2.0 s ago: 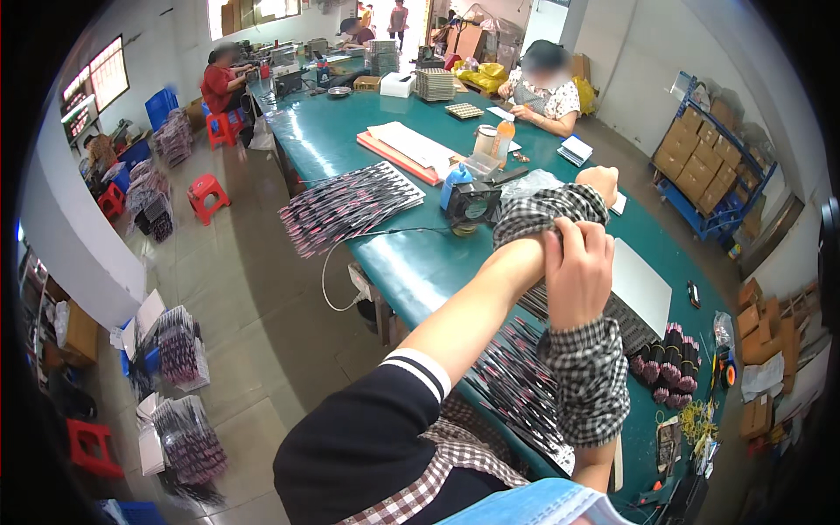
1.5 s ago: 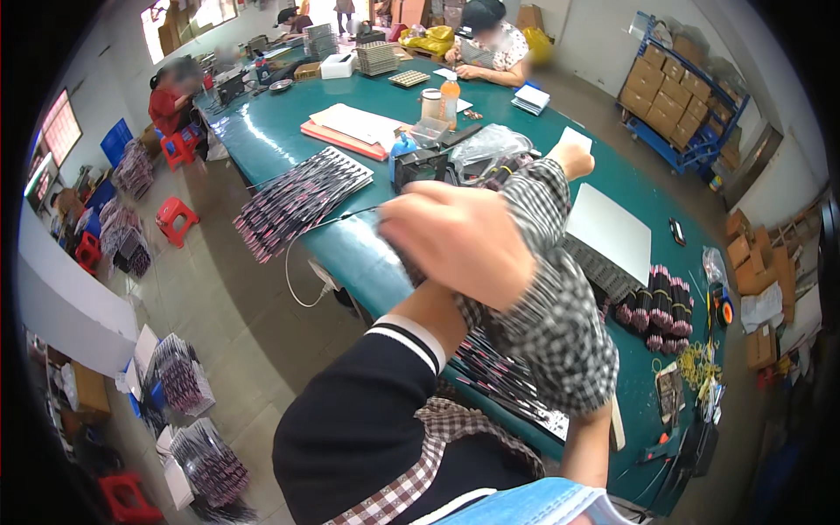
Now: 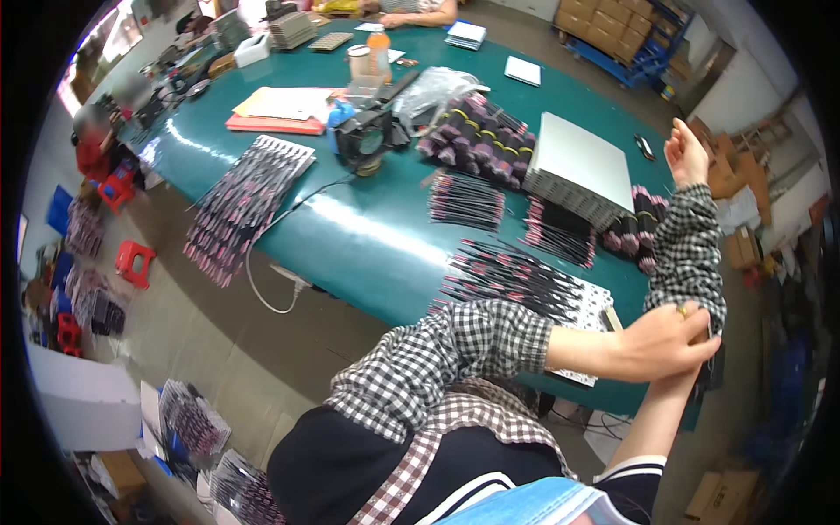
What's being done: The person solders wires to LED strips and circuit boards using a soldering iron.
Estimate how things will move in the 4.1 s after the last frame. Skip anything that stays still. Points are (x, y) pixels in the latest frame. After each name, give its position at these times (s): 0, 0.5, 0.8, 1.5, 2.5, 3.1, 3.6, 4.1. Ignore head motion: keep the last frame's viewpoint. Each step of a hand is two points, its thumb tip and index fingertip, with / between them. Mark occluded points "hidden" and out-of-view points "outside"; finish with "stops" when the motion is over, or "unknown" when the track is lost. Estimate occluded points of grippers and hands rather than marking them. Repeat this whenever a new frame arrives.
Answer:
left hand: (691, 365)/(714, 348) outside/(653, 516) (640, 453)/(661, 430) outside (371, 347)/(369, 351) (392, 380)/(386, 382) (553, 461)/(543, 472) (643, 357)/(655, 377)
right hand: (688, 126)/(684, 127) (707, 154)/(708, 159) (794, 210)/(790, 208) (651, 236)/(655, 237) (513, 407)/(509, 406) (560, 446)/(551, 449) (662, 399)/(665, 410) (666, 385)/(666, 408)

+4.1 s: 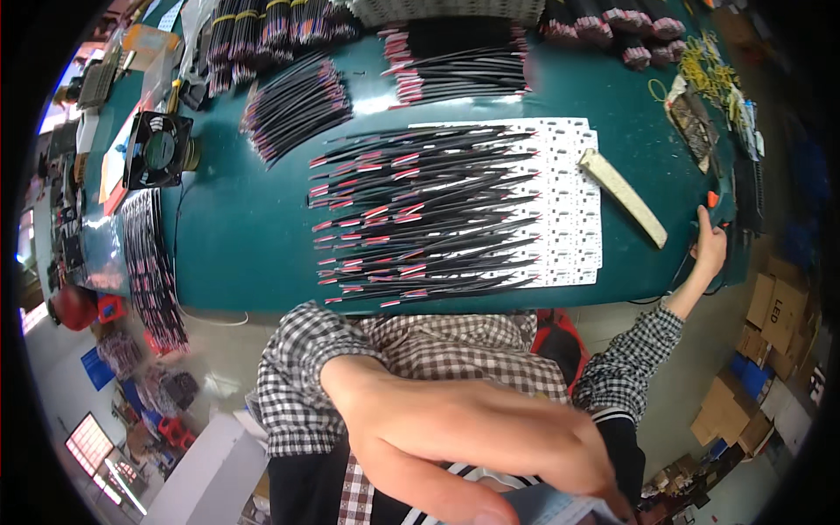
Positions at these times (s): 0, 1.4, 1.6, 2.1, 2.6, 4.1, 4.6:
green soldering gun with orange trigger: (722, 207) (701, 276) (704, 281) (698, 283) stops
handful of black wires with red and blue tips: hidden (288, 98) (297, 88) (294, 84) (293, 85) (197, 184) (213, 206)
left hand: outside/(589, 490) (300, 119)/(299, 91) (307, 106)/(312, 77) (302, 93)/(303, 73) (304, 94)/(314, 71) (182, 167)/(194, 150) (182, 187)/(195, 168)
right hand: (698, 206)/(703, 231) (714, 267)/(709, 247) (713, 275)/(708, 257) (709, 281)/(705, 262) (707, 275)/(704, 259) (709, 273)/(706, 256) (720, 271)/(713, 260)

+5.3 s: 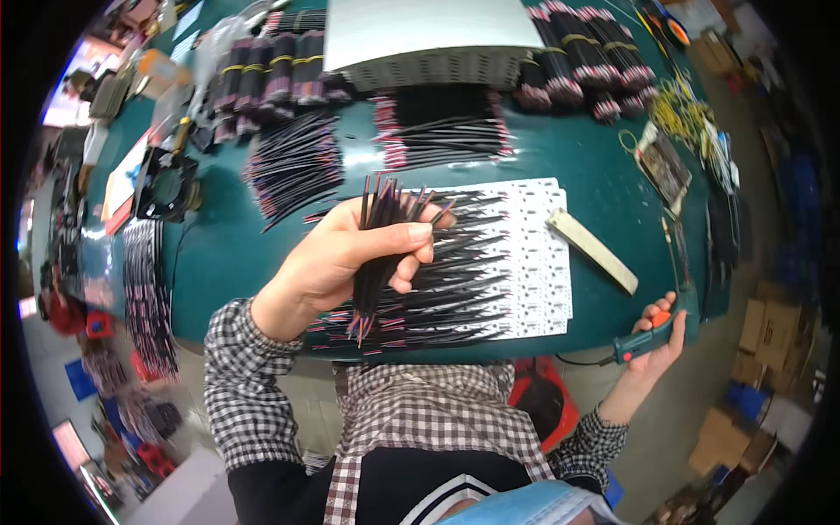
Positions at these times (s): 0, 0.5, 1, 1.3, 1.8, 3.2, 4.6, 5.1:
green soldering gun with orange trigger: (669, 328) (670, 332) (658, 351) (600, 370) (613, 364) (633, 314) (641, 299) (623, 316)
handful of black wires with red and blue tips: (379, 256) (516, 215) (505, 195) (465, 196) (468, 199) (464, 210) (462, 213) (473, 212)
left hand: (427, 227)/(440, 220) (546, 244)/(561, 215) (543, 217)/(547, 183) (516, 208)/(506, 182) (507, 203)/(506, 180) (506, 209)/(496, 208) (509, 211)/(500, 202) (505, 203)/(495, 196)
right hand: (681, 315)/(670, 295) (678, 324)/(670, 304) (666, 354)/(656, 333) (608, 374)/(594, 354) (621, 364)/(609, 343) (618, 318)/(609, 291) (623, 301)/(617, 267) (598, 321)/(594, 295)

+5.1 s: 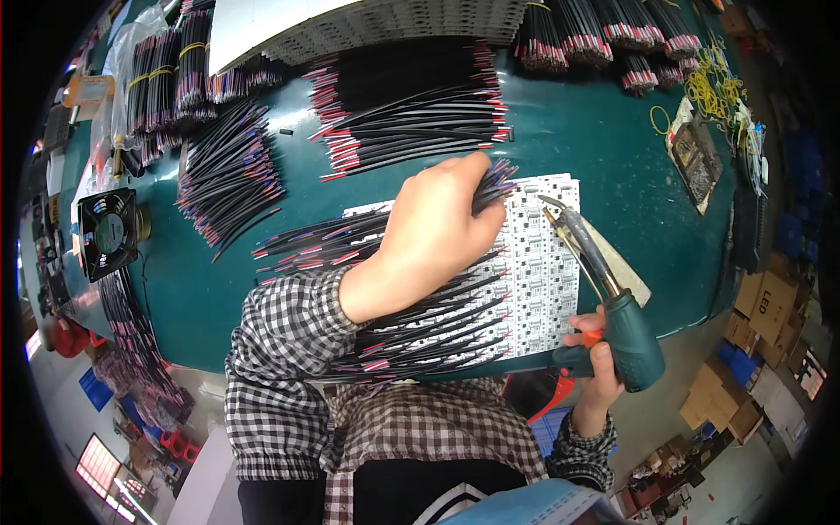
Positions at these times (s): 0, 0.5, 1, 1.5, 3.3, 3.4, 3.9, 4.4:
green soldering gun with orange trigger: (627, 339) (620, 335) (613, 336) (612, 335) (619, 335) (626, 334) (639, 327) (622, 329)
right hand: (599, 345)/(598, 303) (583, 343)/(584, 303) (560, 341)/(576, 316) (557, 340)/(571, 321) (586, 337)/(586, 303) (593, 337)/(593, 298) (612, 330)/(610, 286) (585, 335)/(586, 300)

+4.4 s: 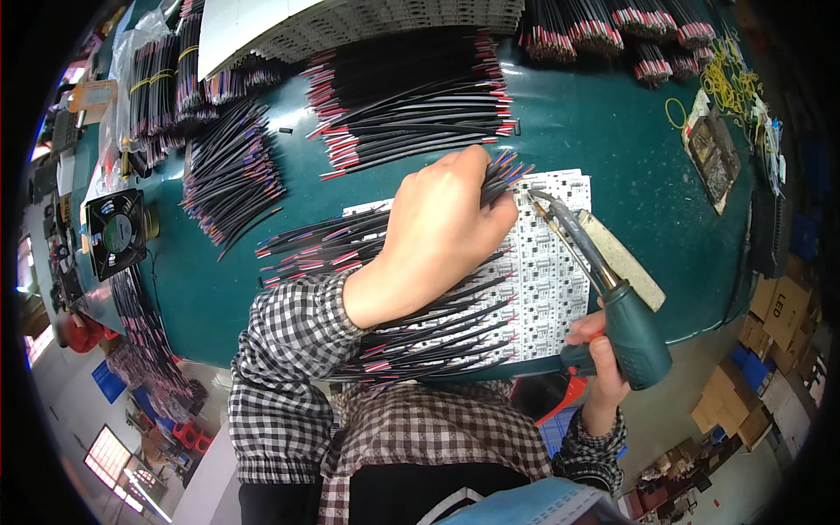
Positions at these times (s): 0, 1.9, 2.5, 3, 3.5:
right hand: (594, 338)/(596, 301) (586, 337)/(583, 316) (584, 338)/(579, 319) (604, 339)/(602, 296) (618, 337)/(618, 290)

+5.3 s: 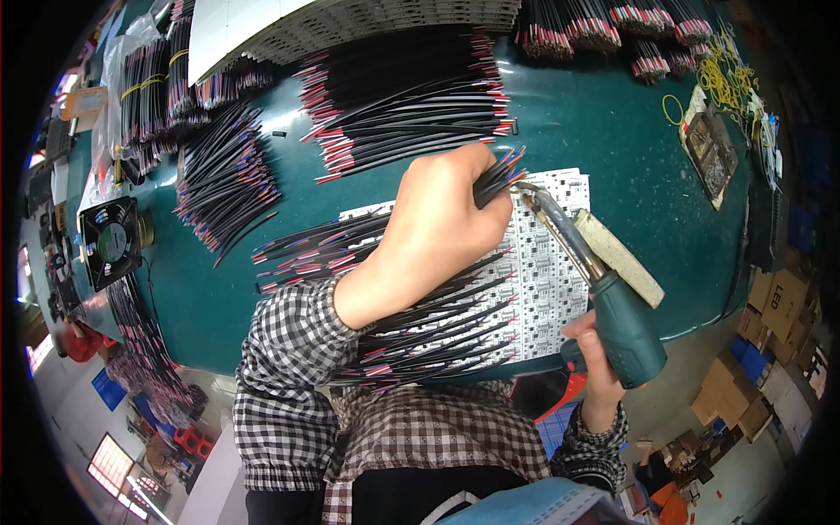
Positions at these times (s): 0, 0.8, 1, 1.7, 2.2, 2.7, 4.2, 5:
green soldering gun with orange trigger: (625, 329) (631, 333) (636, 335) (655, 342) (646, 349) (624, 357) stops
handful of black wires with red and blue tips: (457, 205) (457, 205) (444, 209) (424, 249) (450, 234) (451, 229) (452, 231) (459, 231)
left hand: (500, 189)/(484, 185) (501, 186)/(482, 185) (484, 187)/(473, 176) (488, 233)/(485, 210) (488, 231)/(470, 220) (487, 226)/(467, 216) (489, 226)/(467, 222) (498, 214)/(481, 211)
right hand: (568, 333)/(583, 312) (587, 334)/(590, 302) (598, 338)/(596, 299) (629, 347)/(629, 296) (620, 354)/(619, 305) (576, 361)/(589, 330) (573, 359)/(595, 318) (579, 358)/(592, 328)

